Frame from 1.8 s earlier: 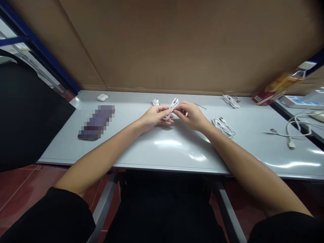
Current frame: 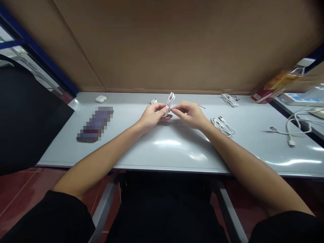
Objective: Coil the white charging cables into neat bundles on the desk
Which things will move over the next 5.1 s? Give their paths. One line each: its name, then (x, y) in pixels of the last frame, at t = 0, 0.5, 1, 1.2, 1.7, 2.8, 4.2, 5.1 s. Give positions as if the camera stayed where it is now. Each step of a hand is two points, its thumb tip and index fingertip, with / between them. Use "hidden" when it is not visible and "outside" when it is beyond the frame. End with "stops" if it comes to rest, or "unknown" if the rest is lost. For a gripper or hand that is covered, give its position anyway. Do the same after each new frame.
white charging cable: (169, 106) (171, 107) (173, 111) (172, 112) (169, 111) (169, 113) (174, 113) (163, 105)
left hand: (171, 107)/(171, 109) (171, 106)/(174, 109) (173, 110)/(175, 110) (173, 113)/(176, 114) (169, 116)/(174, 115) unknown
right hand: (172, 110)/(172, 113) (171, 109)/(172, 115) (172, 115)/(173, 118) (171, 116)/(172, 120) (172, 114)/(170, 117) (173, 117)/(174, 121) (177, 117)/(181, 122) (210, 107)/(210, 107)

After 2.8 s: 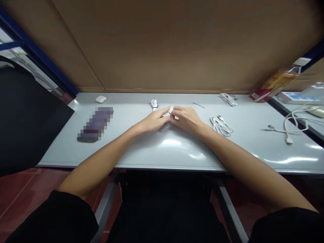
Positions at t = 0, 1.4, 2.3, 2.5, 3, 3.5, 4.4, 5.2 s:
white charging cable: (168, 113) (174, 112) (163, 105) stops
white charging cable: (221, 126) (221, 126) (221, 126) (221, 126) (177, 128) stops
right hand: (172, 116)/(174, 121) (176, 116)/(180, 121) (208, 106)/(208, 106) (221, 118)/(215, 109) (180, 123)/(176, 117) (182, 124)/(180, 119) (179, 126)/(178, 121) (178, 123)/(180, 121)

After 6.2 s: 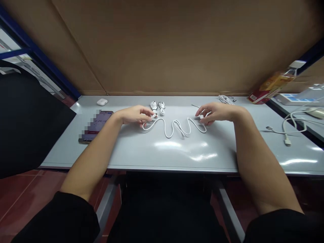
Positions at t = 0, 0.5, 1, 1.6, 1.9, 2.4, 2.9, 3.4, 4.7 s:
white charging cable: (176, 127) (174, 129) (171, 123) (173, 121) (172, 118) (174, 117) (173, 116) (169, 118) (174, 117)
left hand: (153, 122)/(156, 119) (165, 125)/(164, 122) (172, 128)/(173, 129) (172, 125)/(176, 121) (174, 122)/(176, 117) (173, 115)/(173, 114) (175, 115)/(173, 114) (174, 119)/(171, 127) (174, 121)/(168, 126)
right hand: (200, 124)/(196, 118) (183, 129)/(186, 125) (173, 127)/(182, 123) (173, 127)/(180, 123) (172, 124)/(176, 122) (171, 121)/(172, 122) (172, 118)/(169, 117) (172, 116)/(170, 118) (180, 105)/(187, 115)

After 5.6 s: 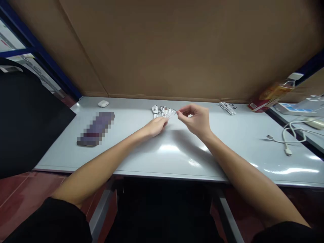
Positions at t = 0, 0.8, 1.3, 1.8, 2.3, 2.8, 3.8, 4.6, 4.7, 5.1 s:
white charging cable: (169, 115) (173, 118) (174, 121) (173, 116) (171, 117) (172, 116) (172, 117) (171, 120) (171, 121) (166, 126)
thin black twist tie: (175, 111) hidden hidden hidden hidden hidden hidden hidden hidden (168, 126)
left hand: (168, 119)/(163, 125) (174, 115)/(165, 129) (175, 120)/(166, 131) (176, 113)/(172, 126) (173, 111)/(172, 124) (174, 113)/(172, 118) (174, 115)/(170, 124) (173, 117)/(169, 111) stops
right hand: (179, 112)/(180, 114) (171, 126)/(165, 111) (172, 131)/(165, 120) (171, 122)/(172, 123) (170, 119)/(175, 122) (171, 118)/(174, 122) (174, 114)/(180, 120) (175, 123)/(175, 129) (175, 123)/(175, 129) (171, 128)/(173, 134)

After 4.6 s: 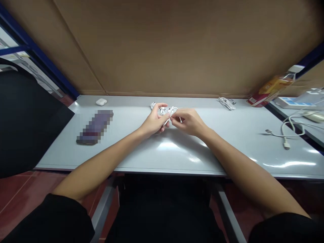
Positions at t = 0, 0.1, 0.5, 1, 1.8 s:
white charging cable: (169, 116) (169, 117) (164, 122) (171, 115) (174, 116)
thin black twist tie: hidden hidden (165, 122) (171, 117) (174, 116)
left hand: (171, 113)/(168, 108) (172, 115)/(170, 110) (172, 112)/(169, 109) (169, 117)/(167, 129) (168, 119)/(164, 126)
right hand: (173, 119)/(174, 126) (174, 120)/(174, 125) (170, 124)/(171, 130) (173, 115)/(176, 120) (178, 116)/(178, 120)

